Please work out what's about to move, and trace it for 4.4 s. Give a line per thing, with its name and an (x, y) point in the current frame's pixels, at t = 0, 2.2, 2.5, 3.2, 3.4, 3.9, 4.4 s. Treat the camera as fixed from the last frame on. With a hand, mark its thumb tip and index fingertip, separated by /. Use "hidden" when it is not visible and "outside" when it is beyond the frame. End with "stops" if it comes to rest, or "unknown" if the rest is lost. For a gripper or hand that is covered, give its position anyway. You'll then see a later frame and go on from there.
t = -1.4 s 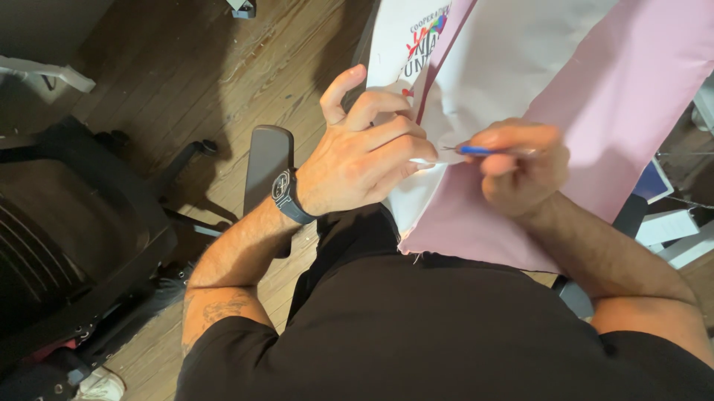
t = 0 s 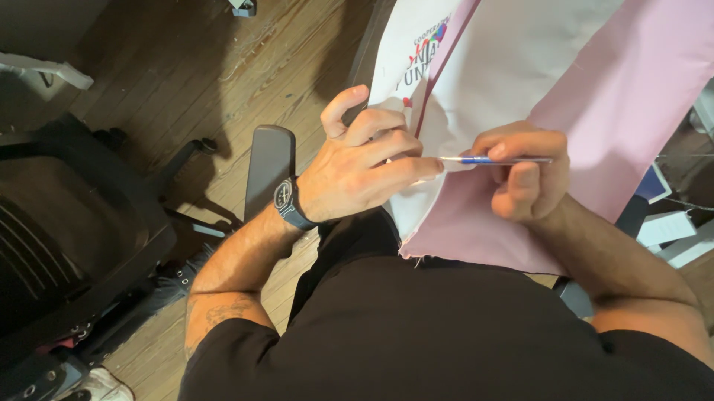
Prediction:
pink, white and blue fabric bag: (524, 111) hidden (391, 13) outside outside (356, 3) (368, 31)
blue seam ripper: (493, 160) hidden hidden outside outside outside outside

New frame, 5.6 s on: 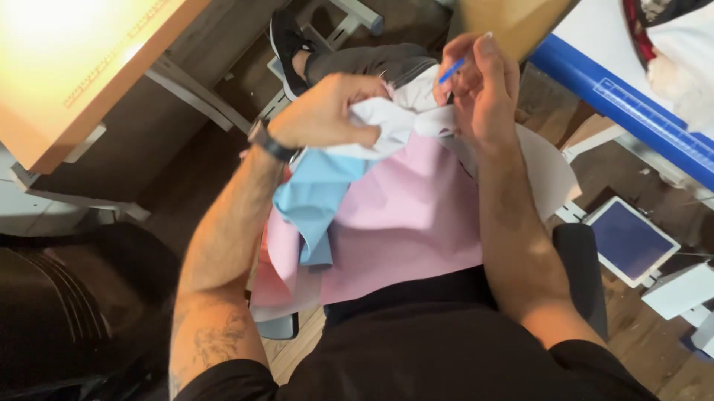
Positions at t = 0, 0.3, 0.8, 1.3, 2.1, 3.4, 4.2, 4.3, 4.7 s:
pink, white and blue fabric bag: (385, 200) (388, 208) (385, 213) (384, 216) (382, 215) (385, 207) stops
blue seam ripper: (453, 70) (433, 92) (412, 94) (404, 101) (411, 98) (425, 97) (436, 119) (423, 124) (462, 98)
left hand: (376, 131)/(379, 118) (367, 154)/(385, 132) (374, 164)/(391, 144) (371, 166)/(386, 143) (367, 164)/(388, 141) (396, 141)/(393, 137) (383, 140)/(378, 147) stops
right hand: (489, 36)/(453, 50) (440, 68)/(446, 37) (413, 68)/(419, 45) (400, 80)/(408, 61) (411, 77)/(418, 61) (435, 75)/(445, 53) (449, 113)/(473, 102) (431, 113)/(447, 106) (479, 84)/(495, 58)

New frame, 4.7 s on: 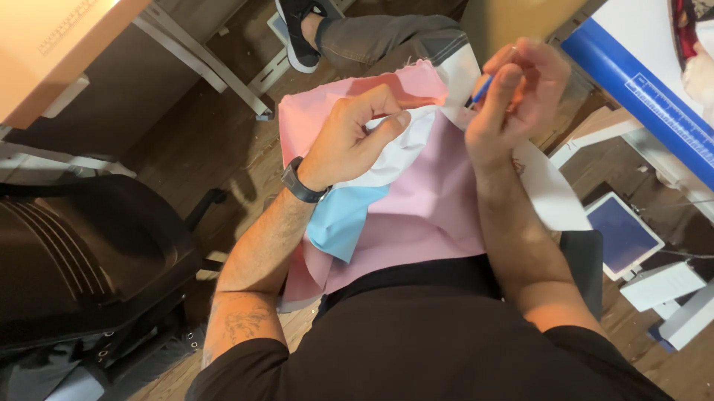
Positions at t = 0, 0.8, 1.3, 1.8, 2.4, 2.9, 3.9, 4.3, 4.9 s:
blue seam ripper: (486, 86) (473, 94) (468, 103) (507, 70) (486, 91) (481, 85) (468, 103) (512, 72) (495, 84)
left hand: (402, 122)/(394, 129) (400, 115)/(390, 126) (403, 113)/(391, 124) (405, 120)/(397, 121) (435, 110)/(432, 109) (427, 107)/(430, 105) (428, 104)/(429, 102) (425, 102)/(425, 99) (434, 90)/(428, 88)
right hand: (507, 71)/(524, 45) (496, 84)/(514, 65) (486, 96)/(498, 87) (538, 52)/(551, 29) (515, 92)/(532, 70) (503, 80)/(519, 59) (482, 112)/(502, 96) (536, 65)/(552, 41) (513, 92)/(536, 72)

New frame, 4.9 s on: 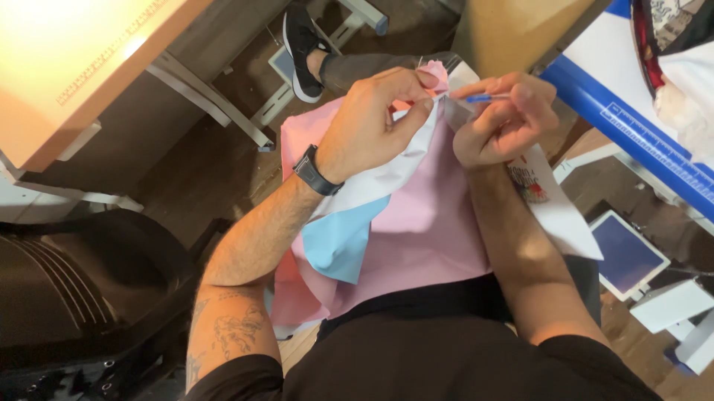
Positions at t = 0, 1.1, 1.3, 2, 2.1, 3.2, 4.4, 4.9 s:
blue seam ripper: (484, 98) (473, 100) (473, 101) (473, 102) (476, 104) (490, 85) (488, 90) (483, 82)
left hand: (427, 105)/(422, 103) (428, 103)/(424, 104) (428, 104)/(423, 107) (428, 104)/(424, 105) (426, 104)/(423, 105) (424, 103)/(421, 103) (415, 102)/(409, 108) (437, 89)/(438, 79)
right hand: (502, 105)/(521, 86) (489, 108)/(503, 96) (487, 111)/(500, 98) (484, 107)/(505, 98) (489, 107)/(509, 101) (507, 74)/(528, 63) (505, 75)/(517, 72) (511, 62)/(521, 48)

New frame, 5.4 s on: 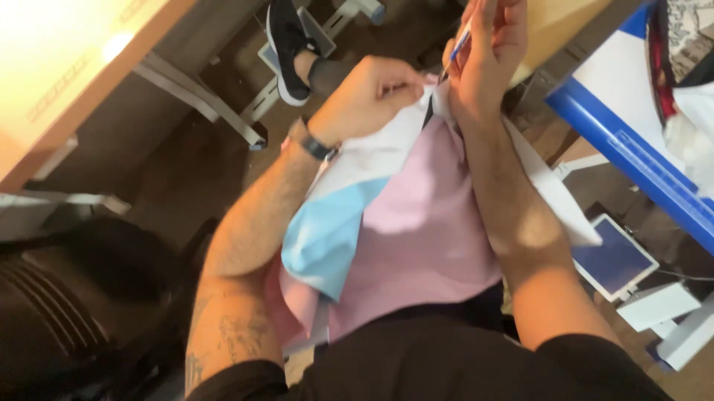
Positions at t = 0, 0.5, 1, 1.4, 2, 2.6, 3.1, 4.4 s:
pink, white and blue fabric bag: (390, 217) (386, 198) (376, 200) (369, 200) (370, 201) (371, 205) stops
blue seam ripper: (459, 47) (453, 66) (459, 72) (451, 72) (460, 73) (471, 91) hidden (455, 65)
left hand: (418, 98)/(424, 98) (414, 99)/(418, 100) (414, 99)/(414, 103) (414, 97)/(415, 101) (413, 100)/(415, 105) (413, 103)/(414, 107) (414, 103)/(416, 105) (404, 100)/(405, 106)
right hand: (485, 5)/(479, 13) (478, 43)/(485, 31) (490, 59)/(497, 40) (475, 66)/(485, 45) (497, 67)/(492, 52) (509, 100)/(495, 74) (427, 62)/(428, 64) (471, 61)/(450, 66)

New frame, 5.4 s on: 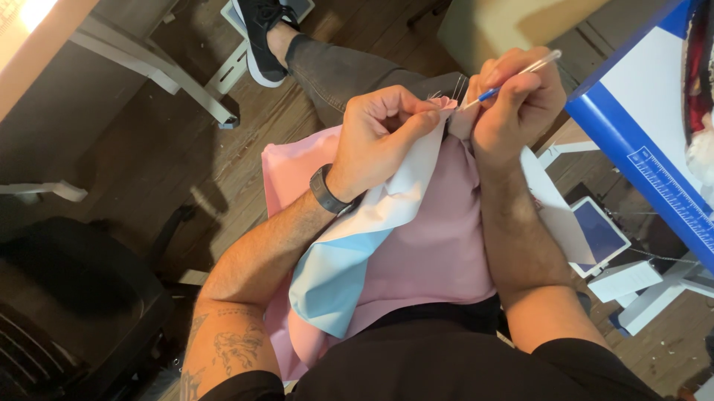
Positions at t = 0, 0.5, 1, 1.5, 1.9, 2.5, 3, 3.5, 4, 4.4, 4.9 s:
blue seam ripper: (504, 84) (498, 97) (480, 86) (496, 85) (484, 77) (454, 78) (472, 69) (472, 68) (461, 79) (478, 70) (466, 81)
left hand: (431, 117)/(431, 121) (431, 115)/(430, 121) (426, 115)/(426, 120) (424, 116)/(424, 121) (423, 117)/(422, 122) (419, 116)/(417, 122) (416, 118)/(414, 122) stops
right hand: (523, 87)/(498, 82) (501, 115)/(492, 92) (492, 65)/(481, 81) (512, 88)/(492, 81) (501, 59)/(482, 76) (451, 48)/(449, 89) (489, 38)/(467, 75) (491, 31)/(468, 77) (467, 49)/(455, 87) (504, 46)/(471, 79) (485, 52)/(462, 86)

